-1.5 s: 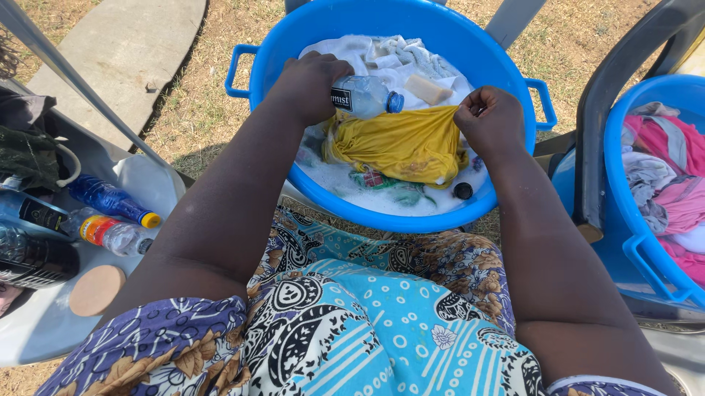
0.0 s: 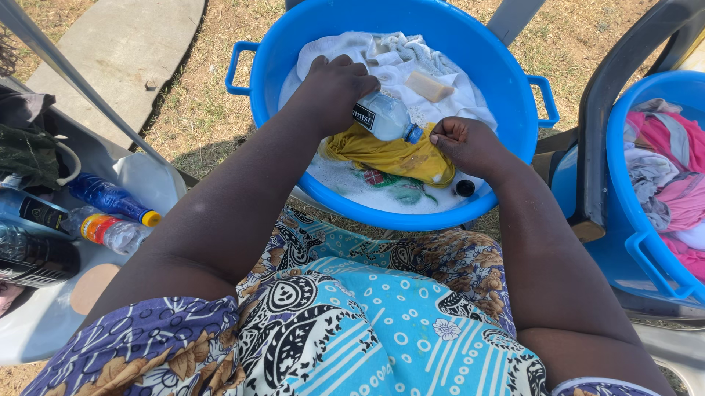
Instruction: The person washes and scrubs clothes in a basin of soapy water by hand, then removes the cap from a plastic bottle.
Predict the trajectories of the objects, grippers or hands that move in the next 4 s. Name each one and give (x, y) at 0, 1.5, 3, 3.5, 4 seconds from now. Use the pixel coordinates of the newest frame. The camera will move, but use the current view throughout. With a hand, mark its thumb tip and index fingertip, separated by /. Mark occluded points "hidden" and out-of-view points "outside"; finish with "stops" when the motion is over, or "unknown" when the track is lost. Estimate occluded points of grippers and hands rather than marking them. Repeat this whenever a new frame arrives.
clear plastic bottle with black label: (380, 114) (371, 95) (371, 104) (380, 105) (381, 106)
left hand: (352, 112)/(374, 90) (339, 110)/(357, 75) (343, 116)/(360, 84) (345, 108)/(371, 75) (348, 105)/(373, 74)
right hand: (432, 140)/(431, 145) (428, 123)/(431, 126) (460, 116)/(458, 118) (450, 127)/(441, 130) (435, 128)/(427, 131)

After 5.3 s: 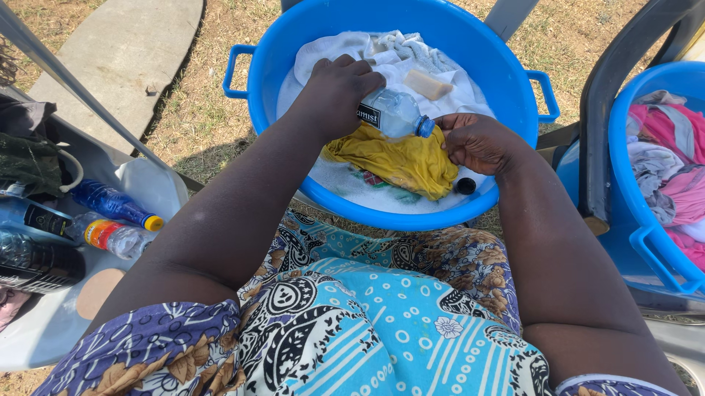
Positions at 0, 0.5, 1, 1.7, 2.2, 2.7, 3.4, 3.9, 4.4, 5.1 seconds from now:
clear plastic bottle with black label: (389, 113) (392, 117) (386, 96) (379, 85) (378, 84) (377, 82) (373, 75) (375, 80) (381, 98) (380, 101)
black bottle cap: (465, 186) (465, 186) (465, 186) (465, 186) (465, 186) (465, 186) (465, 186) (447, 140) (429, 92) (425, 96)
yellow garment: (397, 157) (397, 160) (401, 145) (392, 143) (403, 134) (396, 145) stops
left hand: (355, 118)/(381, 83) (361, 107)/(383, 87) (354, 112)/(373, 70) (349, 108)/(364, 65) (350, 109)/(364, 64) (347, 102)/(360, 64) (342, 101)/(355, 63) (347, 105)/(358, 63) (352, 120)/(366, 81) (349, 123)/(363, 85)
right hand: (447, 147)/(419, 131) (442, 145)/(419, 135) (448, 112)/(450, 104) (425, 132)/(430, 124) (428, 99)/(438, 88) (412, 127)/(440, 130) (444, 161)/(478, 155) (485, 158)/(481, 143) (424, 112)/(418, 84) (422, 112)/(424, 86)

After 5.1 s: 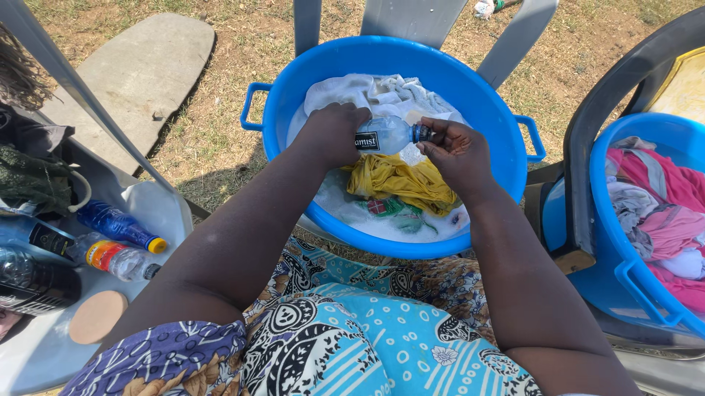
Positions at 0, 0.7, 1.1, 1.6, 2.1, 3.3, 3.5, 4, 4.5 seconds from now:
clear plastic bottle with black label: (381, 135) (385, 136) (385, 137) (385, 140) (383, 145) (385, 145) (386, 149) (364, 102) (129, 291)
black bottle cap: (423, 133) (427, 134) (431, 132) (427, 139) (426, 146) (428, 142) (426, 149) (395, 63) (114, 272)
left hand: (353, 154)/(367, 120) (356, 160)/(371, 121) (357, 164)/(372, 121) (352, 164)/(371, 127) (353, 167)/(368, 132) (355, 169)/(373, 132) (355, 169)/(373, 134) (367, 147)/(357, 92) (170, 294)/(118, 264)
right hand: (420, 147)/(422, 124) (426, 136)/(424, 129) (428, 148)/(431, 123) (423, 152)/(423, 136) (419, 158)/(429, 143) (431, 144)/(437, 139) (419, 149)/(427, 146) (402, 162)/(417, 148) (301, 230)/(310, 223)

